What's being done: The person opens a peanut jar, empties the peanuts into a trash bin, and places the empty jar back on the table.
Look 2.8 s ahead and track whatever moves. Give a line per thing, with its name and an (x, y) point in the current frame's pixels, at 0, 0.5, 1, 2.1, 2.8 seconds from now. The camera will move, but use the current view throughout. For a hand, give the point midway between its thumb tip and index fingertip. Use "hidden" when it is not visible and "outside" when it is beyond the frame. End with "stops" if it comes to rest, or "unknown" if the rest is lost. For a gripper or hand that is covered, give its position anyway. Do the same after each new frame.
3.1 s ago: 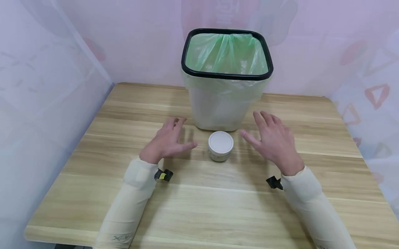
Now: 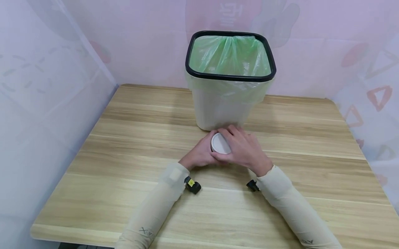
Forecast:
small clear peanut jar: (221, 151) (221, 151) (221, 151) (222, 147) (226, 143)
round white jar lid: (223, 144) (222, 143) (223, 144) (224, 139) (228, 135)
left hand: (220, 147) (220, 147) (220, 147) (224, 142) (229, 141)
right hand: (211, 143) (211, 143) (211, 143) (213, 139) (217, 135)

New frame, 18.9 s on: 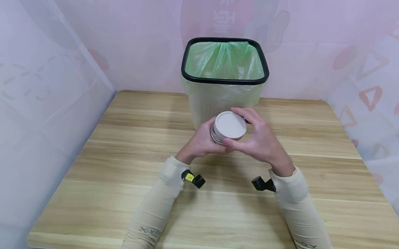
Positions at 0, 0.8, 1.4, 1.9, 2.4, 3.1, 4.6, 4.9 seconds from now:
small clear peanut jar: (219, 135) (220, 131) (220, 129) (214, 128) (211, 131) (209, 134) (198, 134) (194, 132)
round white jar lid: (231, 126) (240, 123) (252, 123) (254, 133) (249, 141) (246, 150) (243, 152) (243, 152)
left hand: (225, 133) (224, 133) (223, 132) (216, 132) (213, 134) (211, 136) (201, 136) (197, 134)
right hand: (222, 126) (232, 124) (243, 124) (247, 133) (242, 142) (238, 150) (236, 153) (236, 153)

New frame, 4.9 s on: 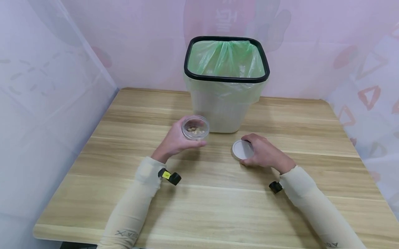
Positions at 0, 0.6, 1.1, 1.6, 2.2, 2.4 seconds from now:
small clear peanut jar: (196, 129) (187, 126) (179, 123) (173, 119) (167, 109) (166, 107)
left hand: (199, 131) (190, 128) (183, 126) (177, 121) (171, 112) (170, 110)
right hand: (236, 150) (236, 150) (238, 143) (249, 124) (264, 95) (267, 86)

